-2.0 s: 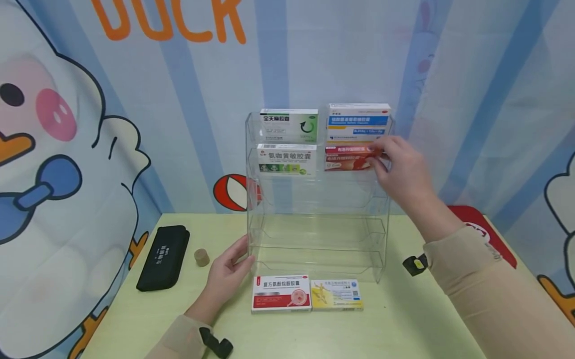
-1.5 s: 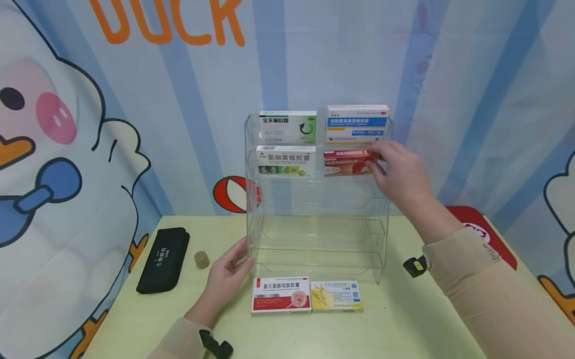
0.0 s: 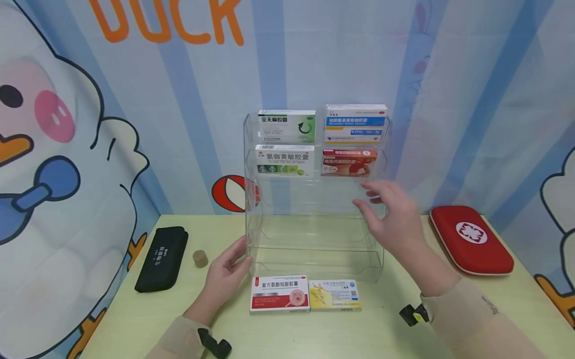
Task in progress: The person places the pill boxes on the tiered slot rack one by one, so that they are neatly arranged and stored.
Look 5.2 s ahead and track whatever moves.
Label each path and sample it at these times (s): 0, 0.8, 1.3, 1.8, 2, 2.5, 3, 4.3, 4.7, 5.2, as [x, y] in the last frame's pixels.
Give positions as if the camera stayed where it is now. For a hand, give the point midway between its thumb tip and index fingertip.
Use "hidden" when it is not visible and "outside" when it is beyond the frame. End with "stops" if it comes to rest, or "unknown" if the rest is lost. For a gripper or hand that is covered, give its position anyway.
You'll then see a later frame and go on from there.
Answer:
yellow and white pill box: [335, 294] [335, 294] [335, 294] [335, 294] [335, 294] [335, 297] [336, 297] [334, 266] [326, 245] [313, 210]
right hand: [352, 194] [339, 245] [335, 263] [338, 278] [337, 282] [336, 285] [338, 284] [343, 259] [337, 240] [323, 208]

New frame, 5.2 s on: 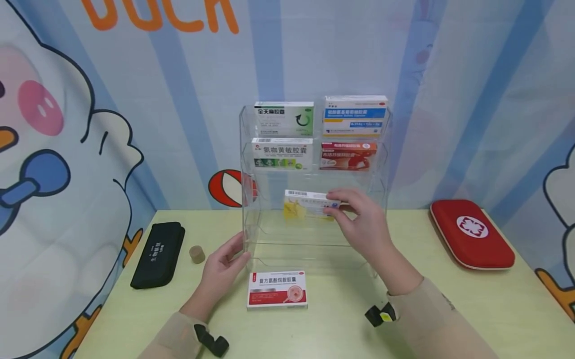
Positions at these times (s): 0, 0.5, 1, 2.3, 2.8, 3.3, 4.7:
yellow and white pill box: [311, 205] [299, 186] [287, 187] [282, 193] stops
right hand: [322, 203] [310, 184] [298, 184] [294, 190] [299, 189] [301, 196] [293, 246]

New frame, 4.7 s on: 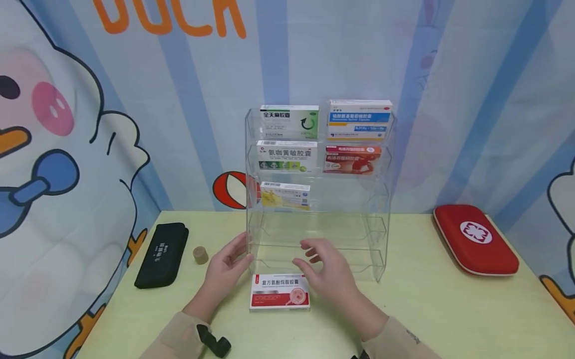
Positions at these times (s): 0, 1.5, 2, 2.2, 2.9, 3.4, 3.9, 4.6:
white pill box with red band: [280, 291] [277, 297] [279, 300] [279, 300] [285, 288] [312, 242] [342, 198] [354, 181]
right hand: [297, 248] [288, 282] [288, 283] [289, 285] [299, 273] [328, 234] [360, 196] [368, 180]

